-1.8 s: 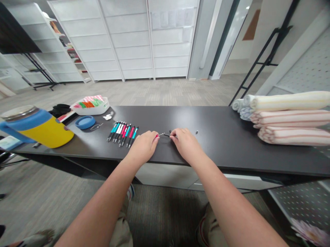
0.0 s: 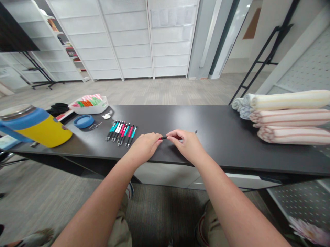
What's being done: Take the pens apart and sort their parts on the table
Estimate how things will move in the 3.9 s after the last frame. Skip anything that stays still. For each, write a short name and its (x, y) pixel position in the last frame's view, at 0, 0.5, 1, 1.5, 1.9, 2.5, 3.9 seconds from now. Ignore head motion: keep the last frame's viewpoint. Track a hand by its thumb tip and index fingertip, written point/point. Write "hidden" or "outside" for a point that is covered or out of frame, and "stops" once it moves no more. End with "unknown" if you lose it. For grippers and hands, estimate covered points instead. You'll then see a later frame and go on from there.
right hand: (168, 138)/(167, 138) (166, 140)/(165, 140) (164, 142)/(165, 141) (164, 141)/(165, 142) (164, 142)/(165, 141) (164, 142)/(165, 141) (173, 135)/(175, 134)

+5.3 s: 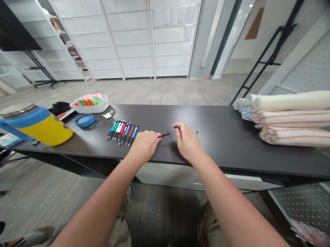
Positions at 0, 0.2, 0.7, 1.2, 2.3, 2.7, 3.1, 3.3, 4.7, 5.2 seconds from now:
thin black pen tube: (166, 134) (166, 134) (165, 134) (165, 133) (158, 126) (165, 133) (166, 133) (166, 133) (162, 133) hidden
black rubber pen grip: (176, 128) (179, 126) (175, 130) (173, 131) (175, 129) (173, 130) (172, 130) (172, 130) (166, 130) (164, 131)
right hand: (177, 130)/(173, 127) (178, 129)/(176, 124) (177, 129)/(178, 128) (176, 131)/(176, 128) (179, 128)/(179, 126) (177, 130)/(177, 127) (177, 130)/(176, 127) (177, 130)/(177, 127) (170, 137)/(167, 126) (168, 139)/(166, 126)

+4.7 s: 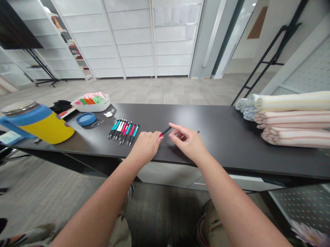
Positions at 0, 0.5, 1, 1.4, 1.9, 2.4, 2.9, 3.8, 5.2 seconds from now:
pink pen barrel with refill: (161, 135) (160, 135) (160, 135) (160, 135) (161, 136) (163, 140) stops
black rubber pen grip: (168, 129) (165, 131) (164, 131) (166, 131) (168, 134) (171, 138) (172, 140) (171, 140) (170, 138)
silver pen tip: (199, 131) (199, 131) (199, 131) (199, 131) (199, 131) (199, 131) (199, 131) (199, 131) (176, 138)
left hand: (162, 138)/(160, 138) (161, 138)/(160, 138) (161, 138)/(159, 137) (162, 137)/(161, 137) (162, 138)/(162, 138) (164, 142)/(164, 142) (164, 144)/(165, 143) (164, 143)/(164, 142) (166, 143)/(166, 140)
right hand: (171, 137)/(168, 126) (169, 139)/(167, 126) (169, 140)/(166, 126) (173, 134)/(169, 127) (173, 136)/(175, 130) (172, 142)/(172, 137) (170, 144)/(170, 138) (168, 144)/(169, 133) (176, 140)/(174, 138)

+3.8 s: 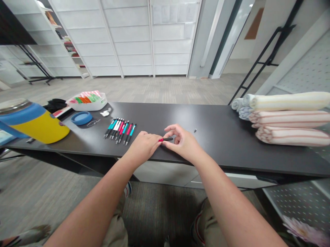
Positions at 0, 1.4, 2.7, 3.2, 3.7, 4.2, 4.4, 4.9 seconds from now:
pink pen barrel with refill: (161, 140) (161, 140) (160, 140) (161, 139) (158, 138) (154, 128) (144, 129) (138, 128)
black rubber pen grip: (168, 139) (167, 137) (166, 139) (168, 139) (168, 137) (163, 135) (151, 138) (142, 139)
silver pen tip: (195, 130) (172, 137) (171, 138) (170, 139) (169, 139) (168, 140) (154, 143) (144, 144)
left hand: (161, 142)/(161, 142) (163, 142)/(163, 139) (163, 143)/(164, 140) (163, 143)/(163, 140) (163, 141)/(160, 135) (151, 123)/(152, 122) (138, 118)/(144, 122) (137, 118)/(138, 117)
right hand: (165, 144)/(166, 133) (172, 139)/(171, 137) (171, 137)/(173, 144) (172, 137)/(179, 146) (174, 135)/(180, 145) (169, 140)/(168, 145) (168, 141)/(166, 143) (167, 143)/(168, 148)

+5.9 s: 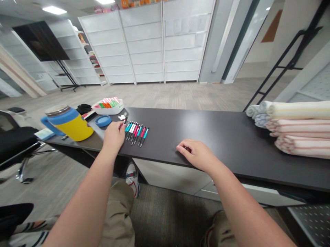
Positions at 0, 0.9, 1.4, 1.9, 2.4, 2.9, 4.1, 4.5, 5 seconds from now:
pink pen barrel with refill: (124, 122) (125, 131) (125, 131) (125, 131) (125, 131) hidden hidden hidden hidden
bunch of colored pens: (137, 132) (137, 132) (137, 132) (137, 132) (137, 132) (134, 131) (124, 133) (132, 130) (136, 130)
left hand: (125, 125)/(125, 124) (160, 136)/(160, 134) (156, 135)/(155, 136) (155, 138)/(154, 138) (151, 138)/(152, 139) (146, 133)/(134, 125) (129, 133)/(122, 130) (134, 133)/(130, 131) (137, 133)/(134, 133)
right hand: (178, 147)/(179, 152) (178, 148)/(180, 153) (178, 148)/(180, 154) (175, 150)/(178, 154) (167, 149)/(172, 153) (168, 149)/(171, 153) stops

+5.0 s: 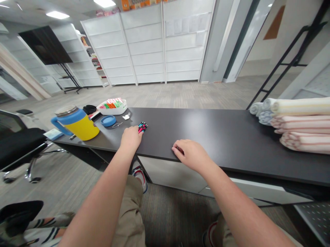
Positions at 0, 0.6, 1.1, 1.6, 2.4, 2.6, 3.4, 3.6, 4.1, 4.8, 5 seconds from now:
pink pen with black grip: hidden hidden (169, 137) (175, 135) (179, 139) (179, 139) (180, 137) (180, 137) (181, 137) stops
left hand: (142, 132)/(138, 132) (141, 128)/(139, 130) (171, 139)/(171, 135) (171, 138)/(170, 135) (174, 142)/(172, 142) (174, 143)/(172, 139) (173, 140)/(172, 139) stops
right hand: (174, 149)/(176, 152) (174, 149)/(176, 151) (179, 141)/(178, 144) (187, 137)/(185, 138) (186, 140)/(185, 142) (186, 139)/(185, 141) (187, 138)/(186, 138) (187, 138)/(186, 138) (187, 138)/(186, 138) (190, 136)/(188, 136) (190, 135)/(188, 136)

